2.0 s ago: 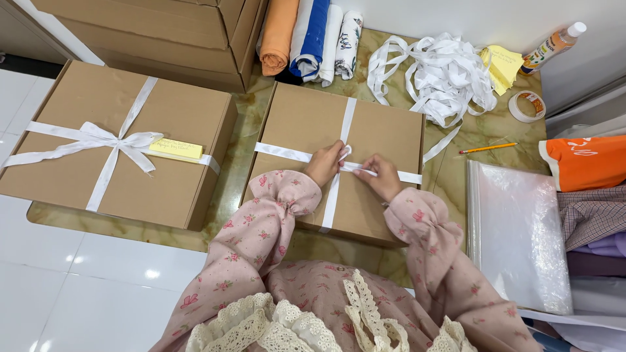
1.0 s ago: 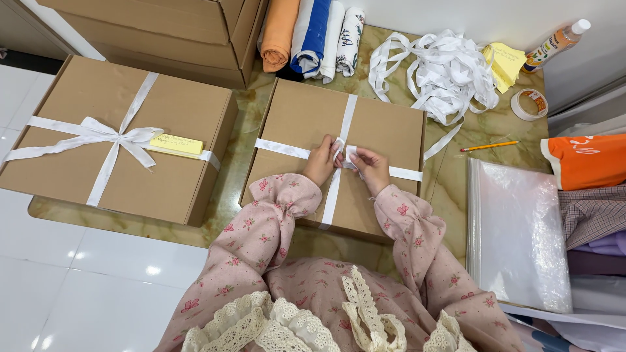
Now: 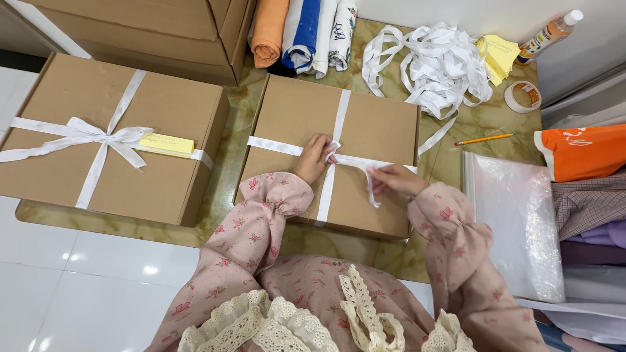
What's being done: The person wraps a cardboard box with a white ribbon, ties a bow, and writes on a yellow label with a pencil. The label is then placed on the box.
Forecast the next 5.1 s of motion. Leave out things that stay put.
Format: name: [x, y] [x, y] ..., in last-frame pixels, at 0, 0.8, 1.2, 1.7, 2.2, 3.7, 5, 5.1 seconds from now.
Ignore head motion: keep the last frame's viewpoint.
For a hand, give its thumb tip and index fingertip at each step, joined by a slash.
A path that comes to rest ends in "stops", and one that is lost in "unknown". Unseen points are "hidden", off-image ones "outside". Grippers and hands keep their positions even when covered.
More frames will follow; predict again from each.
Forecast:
left hand: [331, 145]/[333, 146] [329, 144]/[331, 146] [328, 143]/[329, 145] [329, 144]/[330, 145] [339, 153]/[335, 142] [331, 157]/[333, 147] [317, 152]/[314, 142] [310, 155]/[306, 145]
right hand: [365, 169]/[367, 182] [339, 140]/[339, 144] [337, 141]/[336, 137] [342, 151]/[351, 142] [340, 154]/[344, 139] [343, 161]/[336, 163] [349, 166]/[340, 165] [352, 167]/[344, 166]

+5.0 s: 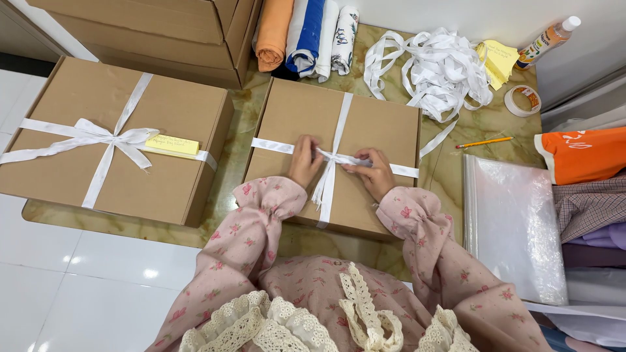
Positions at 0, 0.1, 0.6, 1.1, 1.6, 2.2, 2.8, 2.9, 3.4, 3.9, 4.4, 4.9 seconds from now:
left hand: [320, 154]/[318, 144] [313, 157]/[310, 147] [325, 160]/[323, 150] [332, 154]/[327, 141] [332, 152]/[330, 145] [342, 160]/[340, 150] [341, 161]/[337, 154] [339, 153]/[335, 149] [331, 147]/[329, 150] [324, 149]/[322, 149] [341, 159]/[325, 161] [330, 171]/[325, 170]
right hand: [351, 168]/[343, 166] [355, 168]/[347, 167] [350, 163]/[348, 157] [351, 160]/[358, 151] [341, 171]/[350, 167] [338, 176]/[350, 172] [349, 181]/[360, 173] [357, 178]/[372, 167] [364, 171]/[365, 171] [368, 169]/[369, 168] [359, 167]/[374, 148] [356, 151]/[362, 152]

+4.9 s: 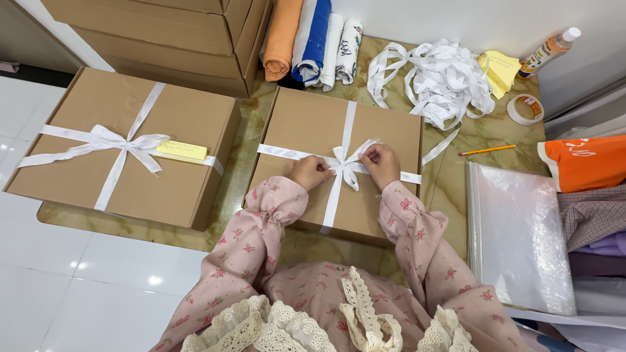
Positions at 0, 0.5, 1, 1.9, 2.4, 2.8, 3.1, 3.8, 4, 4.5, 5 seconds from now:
yellow pencil: [487, 150] [487, 150] [487, 150] [506, 136] [546, 103] [526, 93] [520, 87] [555, 91] [554, 95] [520, 171] [495, 180]
yellow paper label: hidden hidden hidden hidden hidden [495, 75] [494, 75] [535, 77] [534, 79] [497, 141] [455, 160]
left hand: [334, 174]/[329, 174] [320, 144]/[320, 148] [328, 136]/[332, 140] [430, 133]/[431, 137] [425, 95]/[418, 95] [428, 99]/[421, 103] [428, 102]/[423, 104] [429, 102]/[423, 104] [429, 106]/[425, 104] [472, 123]/[471, 124] [422, 148]/[420, 150]
right hand: [359, 156]/[365, 156] [420, 176]/[426, 173] [452, 179]/[455, 178] [493, 138]/[490, 132] [531, 104]/[538, 102] [503, 94]/[513, 89] [499, 85]/[508, 84] [536, 87]/[544, 86] [540, 87]/[545, 85] [505, 157]/[511, 162] [506, 150]/[484, 167]

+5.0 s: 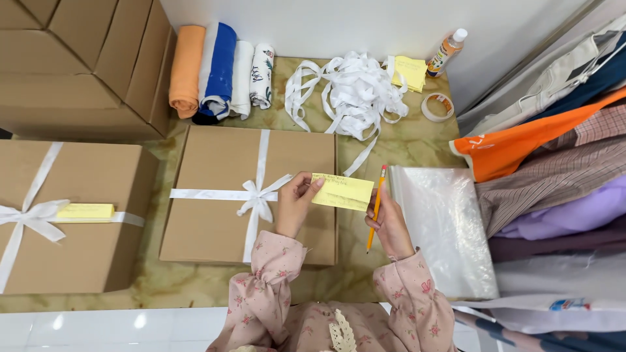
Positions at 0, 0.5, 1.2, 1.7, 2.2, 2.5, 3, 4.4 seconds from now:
yellow pencil: [376, 209] [341, 225] [304, 243] [318, 231] [318, 220] [320, 220] [311, 223] [324, 224]
yellow paper label: [342, 192] [302, 211] [271, 214] [275, 208] [283, 198] [292, 193] [284, 211] [277, 224]
left hand: [318, 181]/[318, 182] [280, 211]/[277, 186] [246, 203]/[252, 203] [247, 203]/[252, 188] [251, 202]/[257, 202] [258, 202]/[265, 198] [281, 221]/[284, 205] [260, 216]/[268, 204]
right hand: [380, 180]/[369, 195] [326, 217]/[330, 224] [307, 216]/[297, 228] [313, 223]/[302, 226] [303, 204]/[311, 201] [306, 204]/[310, 206] [305, 202]/[306, 216] [314, 199]/[321, 207]

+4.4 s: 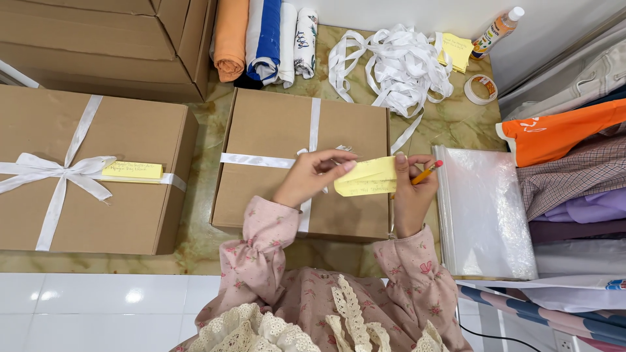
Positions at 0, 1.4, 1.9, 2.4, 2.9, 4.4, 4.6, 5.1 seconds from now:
yellow pencil: [421, 178] [399, 179] [399, 178] [395, 180] [392, 177] [400, 183] [402, 185] [403, 196]
yellow paper label: [367, 177] [360, 185] [361, 183] [358, 183] [350, 176] [353, 166] [354, 173] [355, 193]
left hand: [351, 167]/[356, 156] [354, 176]/[355, 170] [358, 170]/[360, 167] [359, 172]/[361, 169] [334, 154]/[339, 159] [329, 161]/[323, 161] [331, 166]/[326, 170] [338, 186]/[328, 185]
right hand: [401, 155]/[406, 164] [368, 164]/[371, 165] [370, 163]/[372, 164] [380, 160]/[373, 168] [381, 159]/[371, 166] [376, 166]/[378, 174] [377, 170]/[385, 174] [377, 188]/[388, 191]

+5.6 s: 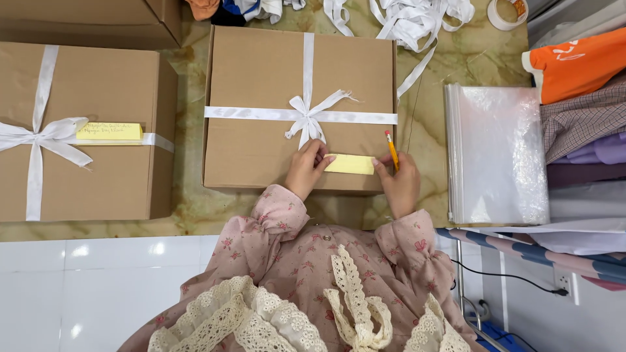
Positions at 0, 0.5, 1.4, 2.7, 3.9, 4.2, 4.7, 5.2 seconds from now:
yellow pencil: [394, 156] [370, 141] [375, 158] [372, 167] [374, 168] [373, 168] [377, 167] [384, 169]
left hand: [332, 157]/[325, 155] [334, 159]/[328, 154] [317, 182]/[324, 174] stops
right hand: [374, 160]/[384, 162] [382, 130]/[359, 134] [337, 143]/[344, 156] [333, 152]/[341, 166] [338, 152]/[346, 166] [337, 152]/[346, 165] [340, 152]/[347, 164] [346, 151]/[352, 164]

